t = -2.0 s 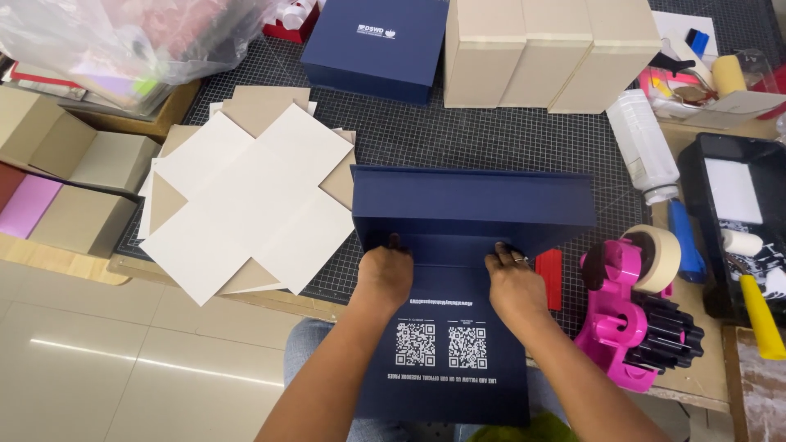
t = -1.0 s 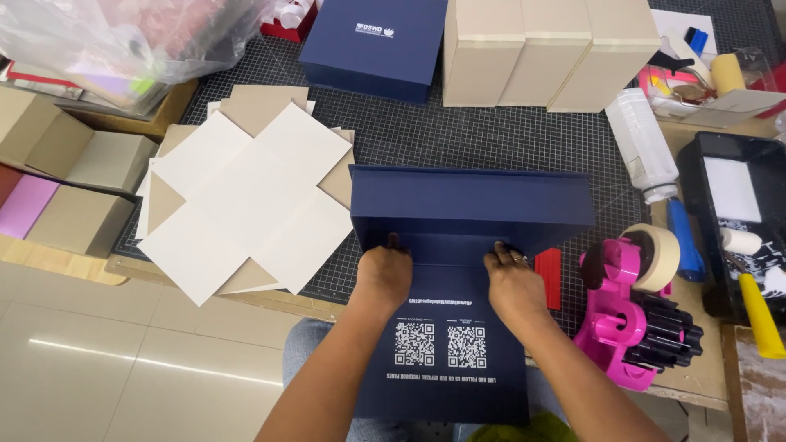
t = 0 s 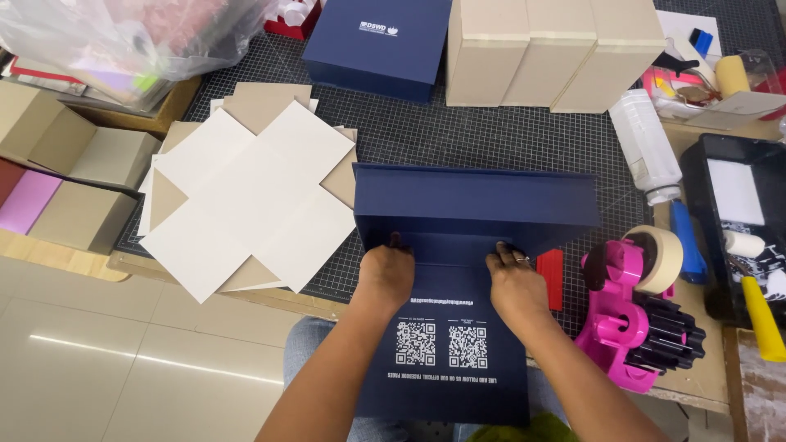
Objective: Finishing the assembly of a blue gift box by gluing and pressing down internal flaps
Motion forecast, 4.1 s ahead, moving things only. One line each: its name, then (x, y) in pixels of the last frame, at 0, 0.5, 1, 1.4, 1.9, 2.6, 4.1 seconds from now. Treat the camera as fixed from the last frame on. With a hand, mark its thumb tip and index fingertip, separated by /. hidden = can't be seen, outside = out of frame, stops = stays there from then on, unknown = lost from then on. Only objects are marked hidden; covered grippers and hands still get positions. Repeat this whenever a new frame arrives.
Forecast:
right hand: (504, 275)/(493, 263) (503, 274)/(493, 263) (503, 274)/(492, 263) (503, 274)/(492, 264) (503, 274)/(491, 264) (503, 274)/(492, 265) (484, 269)/(491, 261)

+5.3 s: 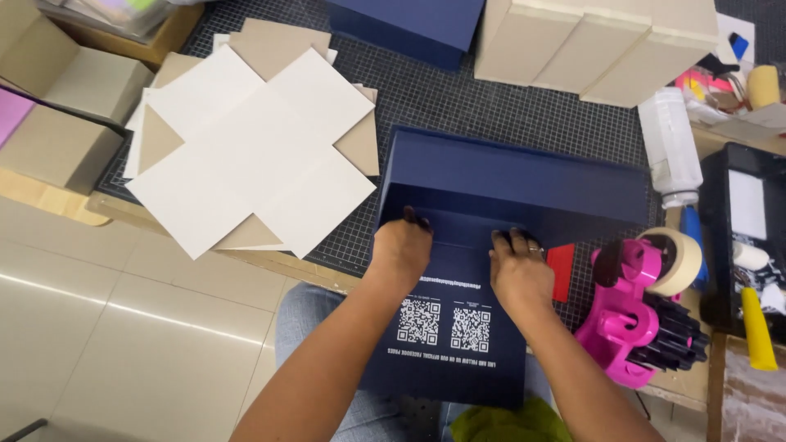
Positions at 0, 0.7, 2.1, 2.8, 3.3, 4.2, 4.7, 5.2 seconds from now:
left hand: (410, 241)/(412, 251) (409, 238)/(410, 251) (413, 245)/(413, 255) (397, 258)/(404, 244) (401, 250)/(402, 245) (405, 250)/(405, 245) (483, 267)/(480, 259) (407, 253)/(407, 244)
right hand: (493, 254)/(497, 236) (443, 252)/(437, 231) (504, 273)/(499, 250) (507, 268)/(496, 249) (477, 272)/(473, 248) (505, 272)/(497, 251) stops

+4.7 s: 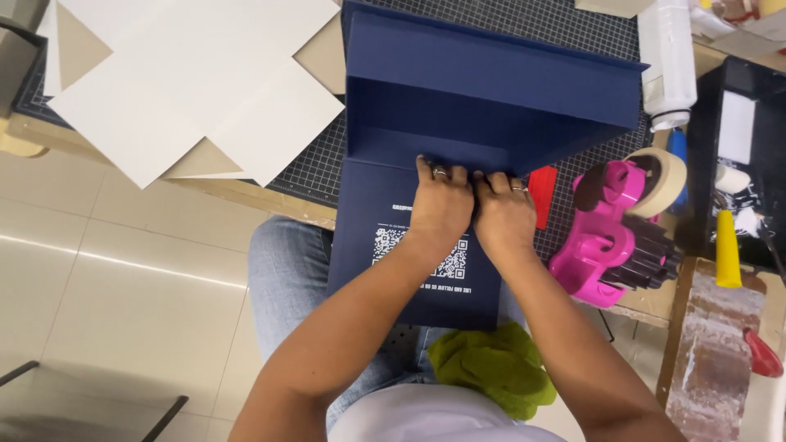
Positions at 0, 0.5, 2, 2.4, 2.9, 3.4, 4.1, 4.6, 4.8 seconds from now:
left hand: (461, 192)/(458, 184) (380, 180)/(381, 171) (468, 186)/(472, 174) (390, 185)/(393, 163) (379, 178)/(377, 168) (374, 180)/(376, 167) (421, 189)/(413, 181) (419, 189)/(427, 166) (384, 184)/(394, 159)
right hand: (486, 196)/(477, 178) (486, 196)/(474, 176) (482, 196)/(480, 173) (486, 198)/(479, 173) (426, 195)/(418, 168) (443, 206)/(435, 172) (480, 199)/(471, 175) stops

